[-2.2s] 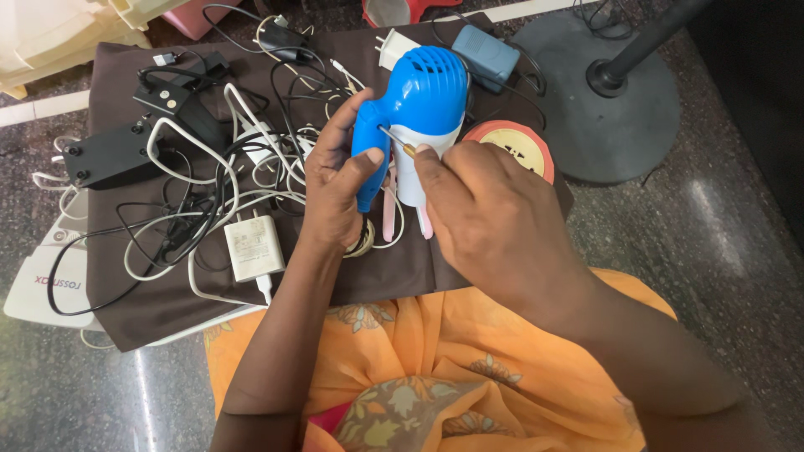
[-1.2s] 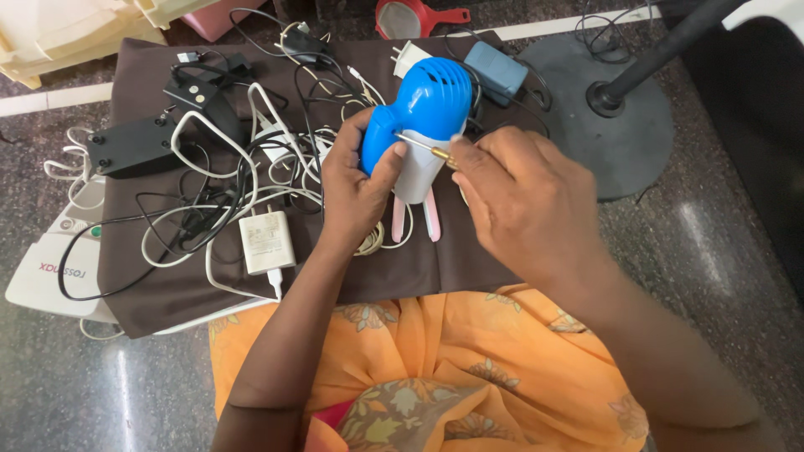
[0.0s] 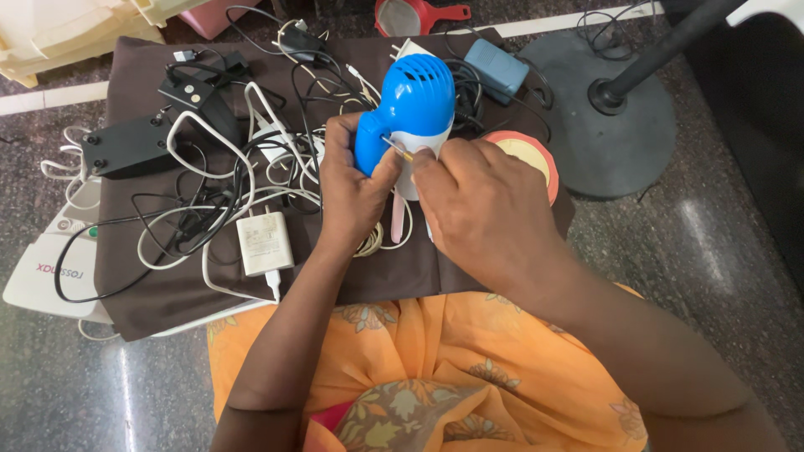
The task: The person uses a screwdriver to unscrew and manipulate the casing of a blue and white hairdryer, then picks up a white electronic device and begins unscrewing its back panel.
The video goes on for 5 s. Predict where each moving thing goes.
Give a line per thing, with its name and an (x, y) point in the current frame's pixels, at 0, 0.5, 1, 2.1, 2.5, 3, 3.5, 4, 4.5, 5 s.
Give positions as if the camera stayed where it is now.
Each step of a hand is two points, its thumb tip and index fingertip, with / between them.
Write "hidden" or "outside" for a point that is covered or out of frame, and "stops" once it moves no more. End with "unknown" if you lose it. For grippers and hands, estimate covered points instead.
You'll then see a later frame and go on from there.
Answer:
blue and white hairdryer: (412, 126) (411, 122) (411, 126) (400, 116) stops
screwdriver with brown handle: (415, 161) (439, 163) (427, 156) (458, 178) (447, 176) (417, 165) (407, 156) (423, 162) (410, 159) (430, 164)
left hand: (397, 147)/(373, 126) (399, 145)/(371, 120) (408, 154)/(373, 119) (394, 140)/(360, 106) (386, 137)/(362, 111) (390, 142)/(362, 113) (395, 146)/(357, 110) stops
right hand: (427, 178)/(424, 164) (431, 171)/(434, 146) (446, 177)/(435, 146) (456, 198)/(456, 161) (456, 192)/(457, 169) (434, 186)/(426, 159) (418, 191)/(417, 157) (429, 176)/(432, 162) (419, 185)/(420, 162) (432, 167)/(435, 162)

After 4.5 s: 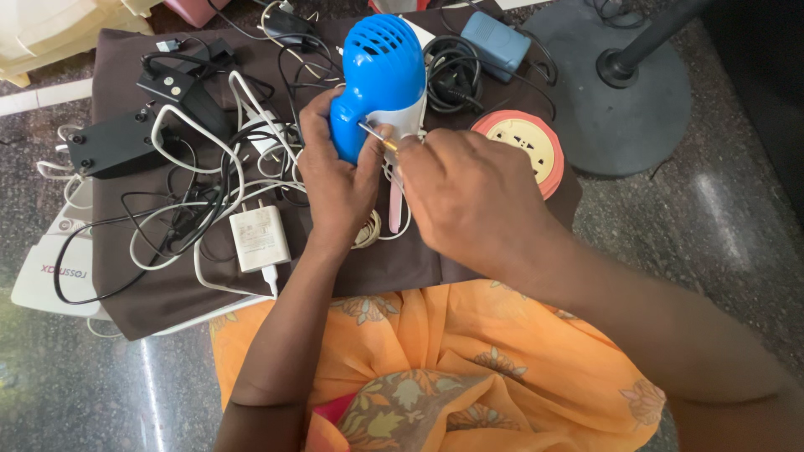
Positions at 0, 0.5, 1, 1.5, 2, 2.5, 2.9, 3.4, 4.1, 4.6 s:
blue and white hairdryer: (383, 98) (385, 99) (387, 100) (400, 105) (397, 104) (396, 104) (397, 104) (392, 101) (391, 99) (398, 104)
screwdriver with brown handle: (397, 148) (420, 152) (403, 147) (426, 158) (455, 156) (428, 163) (410, 154) (396, 155) (424, 156) (400, 144)
left hand: (383, 126)/(338, 94) (384, 132)/(341, 95) (387, 134)/(341, 89) (394, 138)/(353, 98) (388, 132)/(356, 100) (390, 133)/(359, 101) (393, 134)/(358, 97) (392, 136)/(348, 100) (391, 135)/(346, 97) (392, 135)/(358, 100)
right hand: (408, 176)/(408, 151) (422, 156)/(426, 150) (423, 171)/(418, 152) (425, 169)/(429, 153) (457, 173)/(454, 138) (442, 182)/(432, 148) (422, 174)/(411, 145) (416, 188)/(404, 152) (428, 167)/(426, 137) (421, 177)/(409, 148)

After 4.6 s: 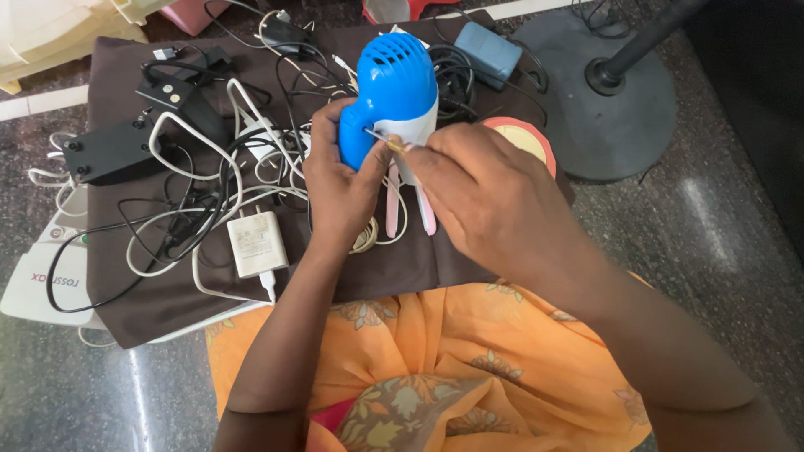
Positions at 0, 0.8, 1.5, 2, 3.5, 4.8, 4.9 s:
blue and white hairdryer: (396, 108) (395, 100) (423, 113) (444, 117) (458, 109) (472, 96) (474, 98)
screwdriver with brown handle: (401, 147) (425, 142) (492, 186) (532, 174) (486, 178) (553, 166) (559, 165)
left hand: (390, 138)/(357, 103) (391, 134)/(355, 107) (406, 135)/(392, 111) (429, 160)/(417, 130) (424, 148)/(413, 112) (413, 154)/(421, 125) (412, 157)/(420, 128)
right hand: (420, 179)/(410, 151) (447, 134)/(434, 139) (456, 195)/(469, 127) (486, 171)/(488, 114) (457, 177)/(462, 158) (516, 159)/(512, 126) (521, 158)/(518, 123)

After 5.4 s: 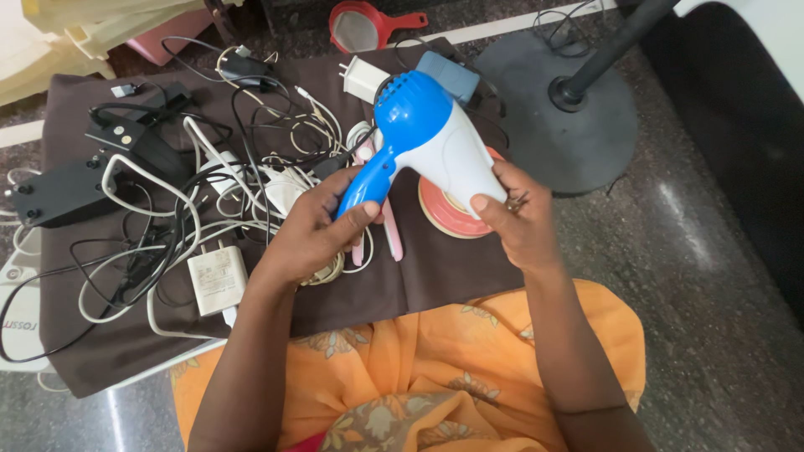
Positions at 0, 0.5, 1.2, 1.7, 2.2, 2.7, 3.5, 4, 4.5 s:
blue and white hairdryer: (425, 141) (404, 162) (402, 163) (403, 164) (405, 161) (407, 162) (430, 205) (434, 197) (433, 195)
screwdriver with brown handle: (515, 202) (492, 214) (477, 221) (479, 223) (481, 225) (484, 225) (482, 210) stops
left hand: (376, 209)/(381, 177) (380, 202)/(364, 167) (382, 196)/(367, 164) (383, 195)/(368, 167) (384, 191)/(369, 163) (387, 207)/(380, 180) (392, 239)/(393, 199) (396, 233)/(394, 197) (396, 231)/(394, 195)
right hand: (476, 199)/(468, 172) (457, 212)/(452, 175) (440, 216)/(450, 172) (439, 214)/(452, 170) (443, 210)/(465, 167) (447, 211)/(466, 169) (442, 247)/(454, 155) (432, 220)/(456, 142) (429, 220)/(454, 139)

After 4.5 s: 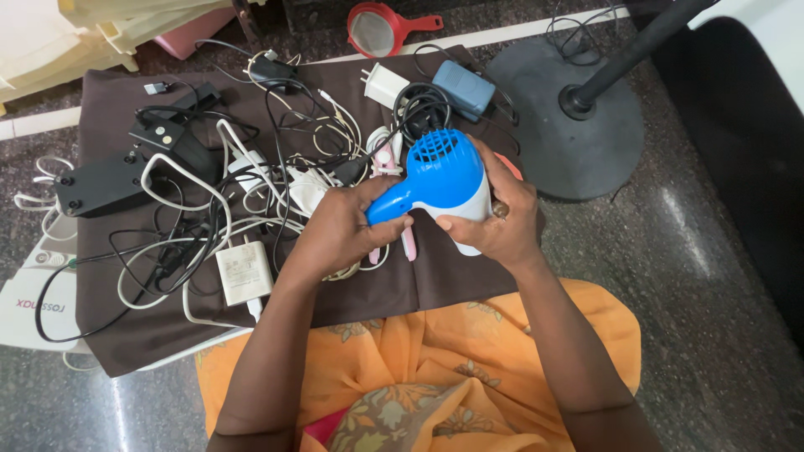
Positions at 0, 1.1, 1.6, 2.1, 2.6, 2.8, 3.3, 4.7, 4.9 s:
blue and white hairdryer: (445, 192) (374, 116) (349, 106) (346, 101) (352, 102) (358, 102) (352, 105) (384, 91) (400, 86)
screwdriver with brown handle: (499, 208) (487, 175) (446, 231) (403, 238) (401, 227) (407, 221) (406, 224) (440, 211) (456, 172)
left hand: (406, 227)/(405, 190) (332, 146)/(364, 162) (314, 147)/(356, 141) (321, 152)/(344, 131) (330, 157)/(349, 136) (337, 161)/(352, 136) (338, 164)/(343, 136) (375, 152)/(380, 127) (398, 157)/(394, 132)
right hand: (440, 217)/(468, 138) (477, 187)/(491, 146) (448, 240)/(444, 214) (411, 251)/(402, 222) (405, 238)/(398, 224) (409, 230)/(401, 212) (407, 226)/(401, 224) (443, 219)/(442, 209) (461, 182)/(460, 173)

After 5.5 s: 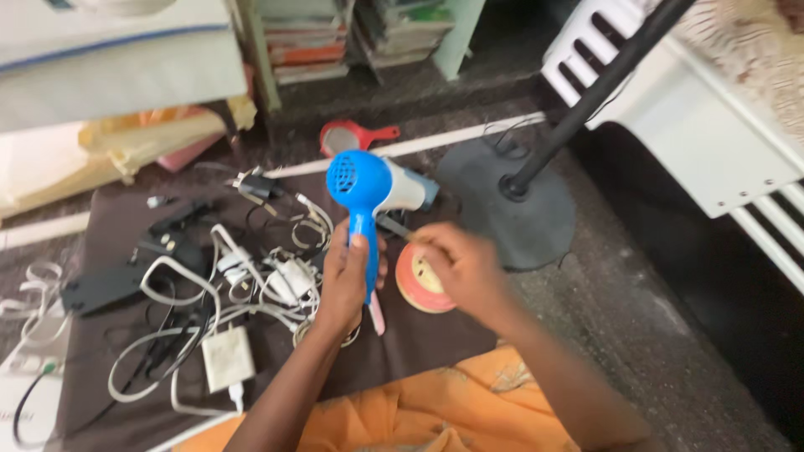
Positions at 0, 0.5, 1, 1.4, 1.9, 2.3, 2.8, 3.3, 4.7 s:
screwdriver with brown handle: (418, 239) (414, 246) (408, 239) (410, 245) (400, 239) (409, 241) (395, 241) (408, 246) (383, 233)
left hand: (359, 235)/(370, 221) (340, 231)/(368, 217) (348, 231)/(374, 219) (355, 235)/(373, 220) (349, 235)/(367, 220) (358, 237)/(365, 219) (366, 240)/(365, 223) (369, 241)/(363, 221) (347, 234)/(353, 219)
right hand: (420, 247)/(420, 234) (424, 258)/(415, 239) (419, 254)/(410, 237) (415, 251)/(408, 235) (421, 260)/(406, 238) (418, 247)/(411, 239) (414, 263)/(402, 239) (411, 254)/(407, 244) (409, 249)/(398, 232)

